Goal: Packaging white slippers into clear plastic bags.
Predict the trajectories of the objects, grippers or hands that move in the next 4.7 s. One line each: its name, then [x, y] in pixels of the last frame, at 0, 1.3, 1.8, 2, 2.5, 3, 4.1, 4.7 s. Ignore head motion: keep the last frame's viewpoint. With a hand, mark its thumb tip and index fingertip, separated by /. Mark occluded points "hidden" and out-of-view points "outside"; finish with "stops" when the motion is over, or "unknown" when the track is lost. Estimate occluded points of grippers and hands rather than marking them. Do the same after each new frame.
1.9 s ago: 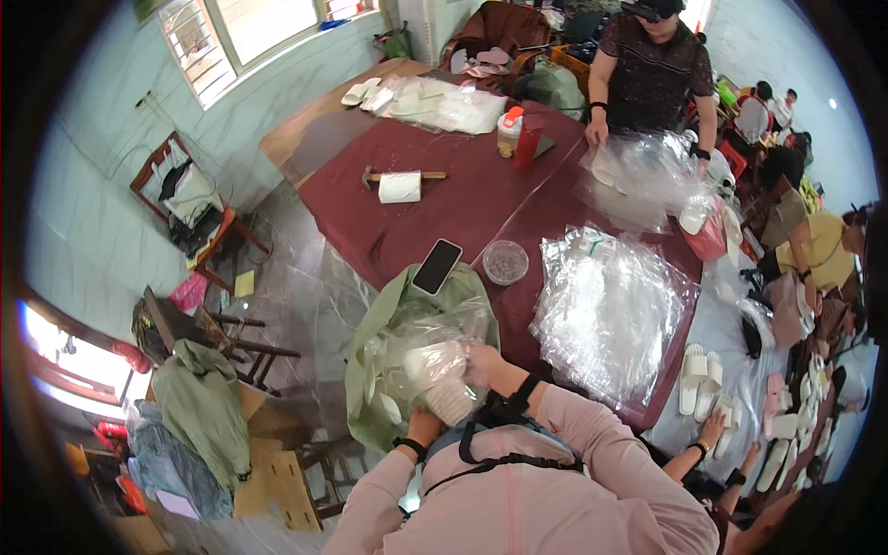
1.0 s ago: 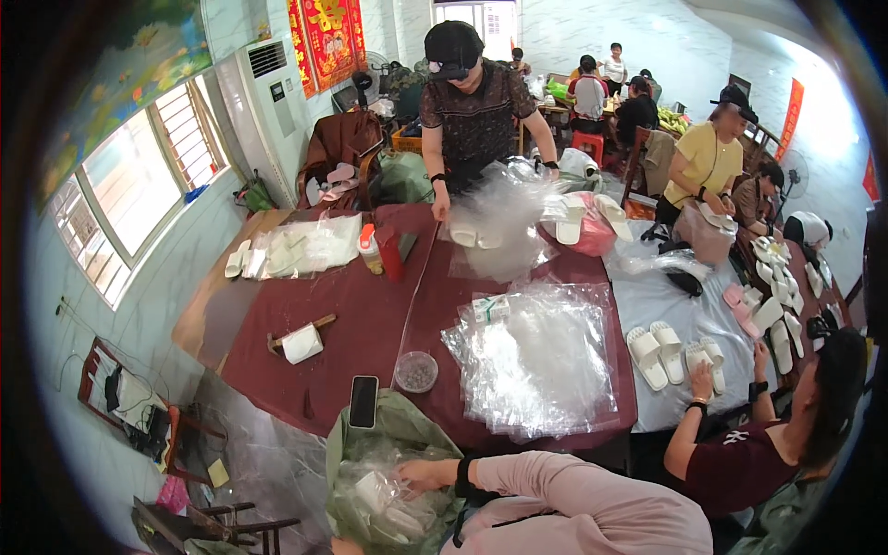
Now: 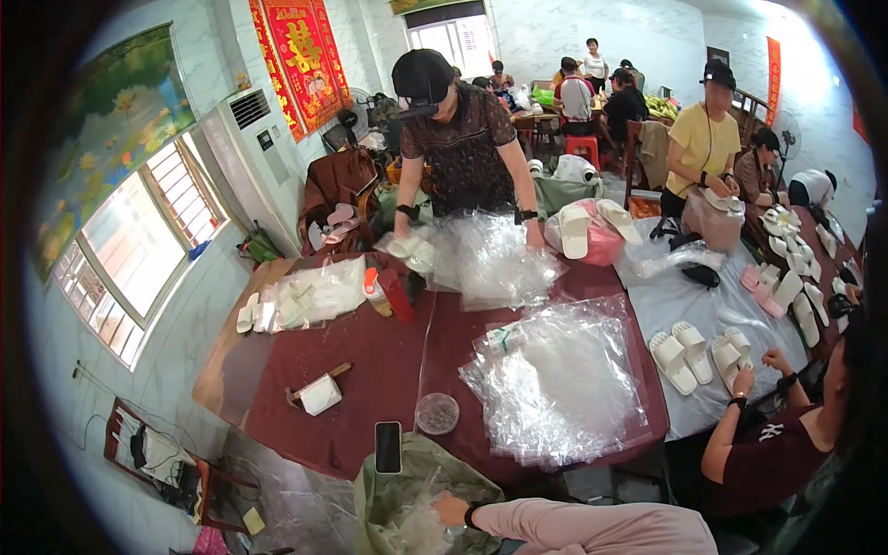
pair of white slippers: [681, 357] [681, 357] [681, 357] [681, 357] [681, 357] [681, 357] [651, 354] [599, 398]
left hand: outside [441, 530]/[434, 518] [509, 464]/[505, 443] [525, 453]/[522, 433] [548, 446]/[549, 429] [548, 443]/[550, 422] [562, 438]/[562, 419] [547, 433]/[545, 416]
right hand: [438, 516]/[431, 506] [487, 493]/[485, 489] [585, 422]/[587, 406] [589, 434]/[586, 416] [591, 433]/[591, 425] [653, 365]/[658, 361] [670, 356]/[660, 353] [608, 404]/[600, 397]

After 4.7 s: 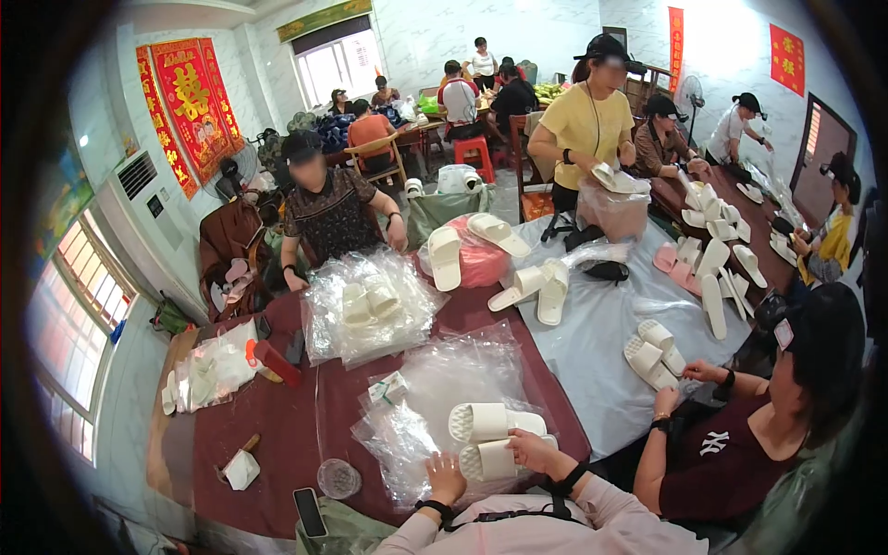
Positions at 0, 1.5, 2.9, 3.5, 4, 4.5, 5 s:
pair of white slippers: [497, 440] [536, 457] [545, 442] [529, 413] [489, 426] [478, 424] [474, 432]
clear plastic bag: hidden hidden [467, 418] [496, 402] [483, 405] [481, 415] [479, 431]
left hand: [461, 473]/[455, 455] [492, 434]/[491, 433] [504, 436]/[498, 419] [500, 452]/[505, 431] [468, 458]/[442, 428] [461, 465]/[449, 442] [459, 463]/[448, 451]
right hand: [509, 443]/[500, 436] [541, 443]/[540, 449] [566, 420]/[551, 425] [535, 406]/[518, 403] [508, 413]/[489, 411] [491, 409]/[472, 407] [464, 455]/[460, 442]

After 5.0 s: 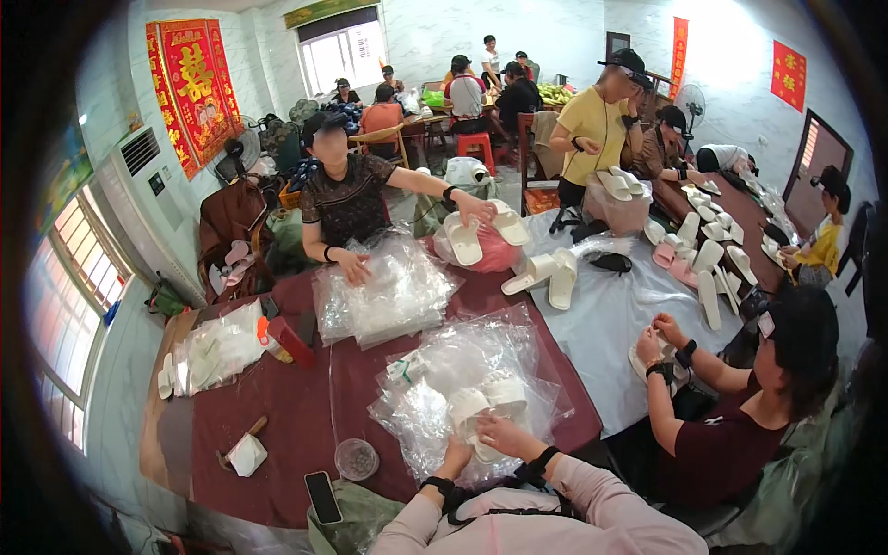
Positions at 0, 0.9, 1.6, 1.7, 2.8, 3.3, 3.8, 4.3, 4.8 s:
pair of white slippers: [488, 411] [490, 404] [491, 404] [491, 404] [488, 393] stops
left hand: [469, 445]/[457, 434] [472, 441]/[463, 432] [467, 444]/[462, 439] [467, 444]/[463, 438] [477, 447]/[470, 440] [480, 448]/[468, 443] [482, 448]/[475, 446] [489, 452]/[485, 443] [485, 452]/[483, 444]
right hand: [478, 435]/[472, 422] [491, 457]/[486, 434] [498, 448]/[498, 427] [498, 449]/[498, 427] [502, 444]/[512, 419] [518, 428]/[516, 416] [485, 442]/[483, 434] [481, 429]/[484, 423] [489, 434]/[486, 428]

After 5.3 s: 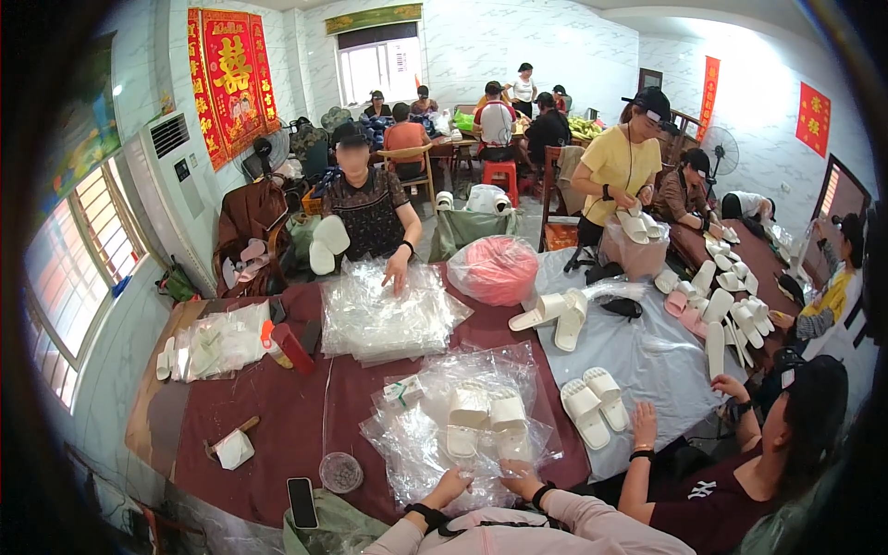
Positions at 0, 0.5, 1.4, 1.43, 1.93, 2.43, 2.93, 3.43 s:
pair of white slippers: [487, 419] [487, 416] [487, 416] [487, 416] [482, 415] [498, 424] [527, 421] [480, 509]
clear plastic bag: [487, 429] [485, 430] [488, 426] [488, 425] [481, 426] [498, 433] [533, 430] [499, 509]
left hand: [472, 478]/[473, 472] [474, 481]/[473, 474] [479, 481]/[474, 477] [479, 481]/[474, 477] [470, 471]/[468, 470] [497, 469]/[499, 465] [474, 512]/[471, 503] outside
right hand: [501, 474]/[501, 468] [498, 479]/[499, 469] [502, 468]/[512, 450] [502, 468]/[512, 450] [489, 482]/[489, 471] [490, 471]/[505, 425] [553, 429]/[550, 418] [549, 497]/[541, 482]

